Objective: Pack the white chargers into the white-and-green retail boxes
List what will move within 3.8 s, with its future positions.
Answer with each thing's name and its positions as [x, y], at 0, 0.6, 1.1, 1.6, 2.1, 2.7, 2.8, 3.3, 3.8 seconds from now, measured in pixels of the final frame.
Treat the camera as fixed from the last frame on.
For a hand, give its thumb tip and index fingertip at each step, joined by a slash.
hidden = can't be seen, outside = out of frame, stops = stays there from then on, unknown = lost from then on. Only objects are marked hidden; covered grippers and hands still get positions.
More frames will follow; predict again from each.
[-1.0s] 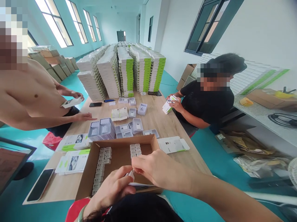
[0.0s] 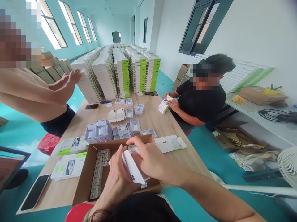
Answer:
white-and-green retail box: [135, 168] [131, 165] [126, 163] [137, 175] [130, 171] [133, 180] [133, 180] [132, 178] [132, 177]
left hand: [140, 176]/[121, 145] [137, 172]/[125, 148] [127, 164]/[120, 146] [129, 149]/[132, 147] [116, 158]/[121, 157] [126, 157]/[128, 157] [124, 157]/[123, 153] [131, 162]/[130, 154] [133, 161]/[130, 152]
right hand: [134, 153]/[127, 142] [136, 164]/[127, 148] [132, 164]/[125, 148] [139, 142]/[141, 142] [136, 143]/[138, 157] [135, 152]/[138, 160] [135, 152]/[136, 159] [134, 149]/[136, 158] [136, 150]/[134, 155]

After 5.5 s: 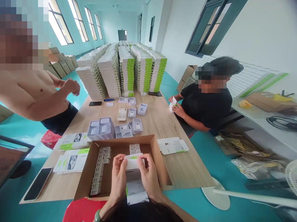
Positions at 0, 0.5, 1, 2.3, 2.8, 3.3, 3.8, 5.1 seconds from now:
white-and-green retail box: [134, 179] [134, 180] [133, 180] [133, 169] [134, 168] [135, 167] [135, 157] [131, 112]
left hand: [125, 157]/[123, 157] [127, 159]/[127, 161] [125, 159]/[126, 162] [124, 158]/[127, 159] [129, 159]/[127, 157] [135, 159]/[132, 158] [135, 151]/[130, 153] [133, 165]/[132, 166]
right hand: [138, 157]/[139, 161] [139, 158]/[139, 162] [138, 159]/[138, 161] [137, 157]/[135, 161] [142, 154]/[138, 154] [141, 145]/[139, 149] [140, 140]/[136, 145] [139, 119]/[137, 121]

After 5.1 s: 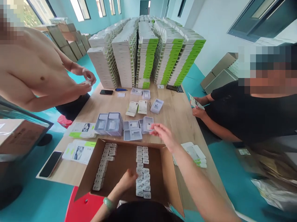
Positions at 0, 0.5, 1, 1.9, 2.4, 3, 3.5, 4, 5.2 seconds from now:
white-and-green retail box: [80, 152] [80, 152] [83, 152] [85, 151] [83, 152] [83, 154] [67, 162] [99, 196] outside
left hand: [138, 170]/[137, 171] [93, 165]/[97, 162] [76, 157]/[74, 157] [71, 143]/[72, 142] [64, 152]/[63, 152] [75, 159]/[77, 159] [59, 153]/[64, 150] unknown
right hand: [152, 124]/[150, 125] [143, 189]/[142, 189] [112, 184]/[115, 183] [83, 164]/[83, 157] [84, 166]/[82, 157] [73, 186]/[69, 182] [96, 192]/[99, 186] [107, 199]/[114, 182] [105, 221]/[111, 211]

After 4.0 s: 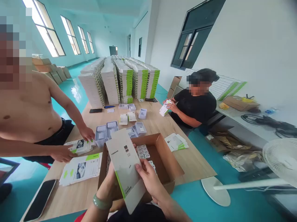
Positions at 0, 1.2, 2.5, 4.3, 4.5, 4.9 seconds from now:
white-and-green retail box: [126, 170] [136, 173] [138, 162] [146, 163] [141, 163] [141, 167]
right hand: [136, 161]/[133, 161] [141, 163]/[142, 158] [142, 150]/[139, 151] [151, 158]/[143, 160] [152, 157]/[137, 159] [140, 173]/[144, 163]

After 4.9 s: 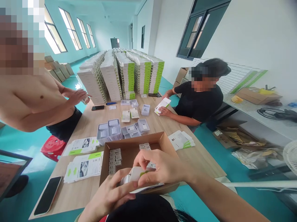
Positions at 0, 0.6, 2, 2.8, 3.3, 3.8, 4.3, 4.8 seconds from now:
white-and-green retail box: [138, 181] [135, 185] [139, 185] [146, 183] [144, 190] [142, 188] [145, 189] [147, 179]
left hand: [129, 193]/[135, 183] [127, 197]/[139, 183] [122, 197]/[134, 187] [137, 189]/[147, 174] [135, 206]/[141, 182] [133, 175]/[138, 178] [137, 174]/[141, 173] [137, 165]/[139, 158]
right hand: [138, 186]/[143, 172] [134, 174]/[127, 176] [141, 178]/[139, 178] [143, 190]/[142, 172] [145, 189]/[141, 171] [140, 180]/[138, 161] [144, 174]/[145, 171] [148, 162]/[148, 159]

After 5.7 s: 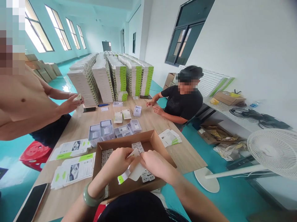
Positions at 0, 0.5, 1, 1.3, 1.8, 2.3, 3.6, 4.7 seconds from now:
white-and-green retail box: [132, 169] [133, 171] [129, 173] [131, 171] [129, 174] [129, 175] [126, 176] [126, 177]
left hand: [132, 156]/[135, 158] [133, 153]/[137, 149] [136, 154]/[138, 144] [134, 156]/[137, 146] [122, 156]/[125, 152] [122, 150]/[121, 150] [119, 151]/[121, 147] [122, 155]/[124, 158]
right hand: [144, 157]/[144, 164] [139, 154]/[138, 156] [133, 150]/[138, 156] [133, 151]/[136, 158] [134, 144]/[136, 150] [131, 152]/[131, 153] [134, 147]/[136, 159] [130, 158]/[129, 152]

